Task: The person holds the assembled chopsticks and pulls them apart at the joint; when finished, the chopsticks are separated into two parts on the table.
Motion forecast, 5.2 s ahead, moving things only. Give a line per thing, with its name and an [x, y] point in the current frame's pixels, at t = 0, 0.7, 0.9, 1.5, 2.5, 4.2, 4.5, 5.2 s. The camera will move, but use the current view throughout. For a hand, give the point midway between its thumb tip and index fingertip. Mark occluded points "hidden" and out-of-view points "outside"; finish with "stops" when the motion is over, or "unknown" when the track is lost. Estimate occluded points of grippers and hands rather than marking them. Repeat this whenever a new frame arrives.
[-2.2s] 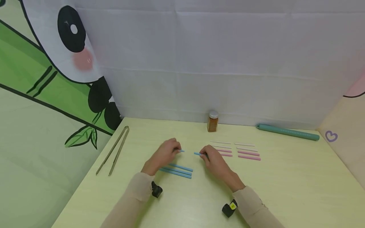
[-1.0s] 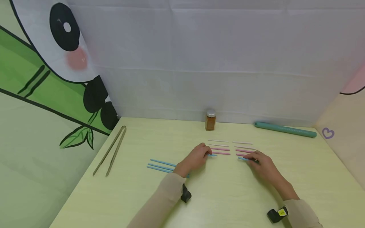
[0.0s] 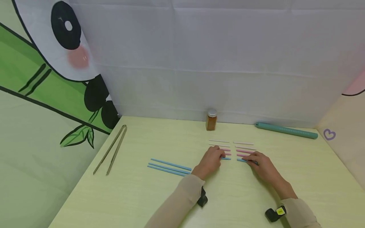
blue chopstick tip half: [161, 161] [161, 161] [161, 161] [161, 161] [166, 164] [186, 157] [169, 141] [192, 155]
blue chopstick handle half: [181, 167] [181, 167] [181, 167] [181, 167] [181, 168] [201, 159] [228, 149] [245, 161]
left hand: [217, 158] [217, 156] [215, 152] [167, 146] [160, 161] [184, 157] [164, 144] [188, 154]
right hand: [239, 160] [240, 159] [240, 158] [217, 158] [182, 168] [193, 159] [216, 150] [236, 160]

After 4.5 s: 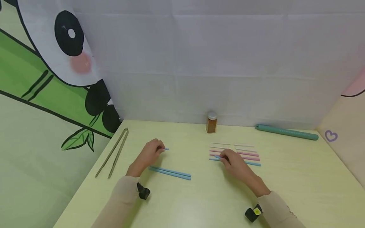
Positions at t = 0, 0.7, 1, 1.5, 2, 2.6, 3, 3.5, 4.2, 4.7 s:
blue chopstick tip half: [161, 149] [184, 164] [205, 171] [215, 174] stops
blue chopstick handle half: [223, 158] [240, 173] [245, 178] [242, 179] stops
left hand: [162, 149] [185, 161] [202, 167] [213, 170] [213, 169] [214, 168] [196, 153] [159, 158] [157, 169] [165, 166]
right hand: [214, 158] [235, 169] [240, 174] [237, 175] [238, 175] [238, 173] [225, 164] [193, 167] [179, 176] [182, 169]

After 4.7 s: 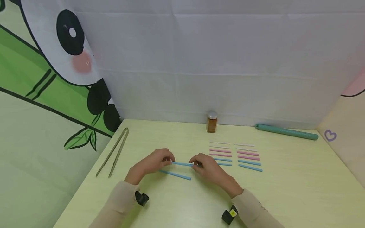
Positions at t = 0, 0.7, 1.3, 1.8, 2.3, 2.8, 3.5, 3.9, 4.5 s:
blue chopstick tip half: [171, 163] [183, 161] [184, 160] [186, 161] [153, 148] [178, 157] [219, 169] stops
blue chopstick handle half: [188, 165] [198, 164] [199, 164] [201, 165] [235, 160] [253, 168] [250, 174] stops
left hand: [168, 162] [182, 163] [183, 162] [185, 162] [152, 149] [176, 157] [213, 167] stops
right hand: [186, 165] [189, 165] [192, 164] [194, 164] [225, 160] [244, 167] [244, 172] stops

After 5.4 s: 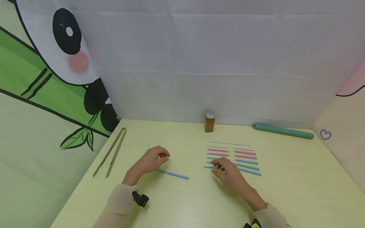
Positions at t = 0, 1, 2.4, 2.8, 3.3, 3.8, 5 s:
blue chopstick tip half: [161, 171] [160, 173] [192, 169] [194, 168] [199, 170] [199, 171] hidden
blue chopstick handle half: [179, 175] [180, 176] [207, 172] [209, 172] [214, 173] [215, 175] hidden
left hand: [164, 157] [156, 171] [191, 171] [193, 170] [197, 171] [197, 173] unknown
right hand: [206, 167] [181, 176] [200, 172] [203, 172] [208, 174] [210, 175] unknown

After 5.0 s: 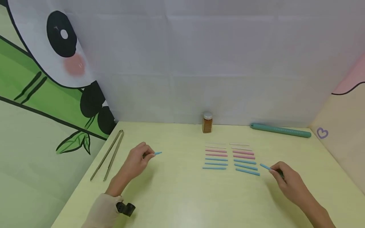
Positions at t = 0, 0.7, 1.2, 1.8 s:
blue chopstick tip half: hidden [207, 177] [215, 178] [215, 178]

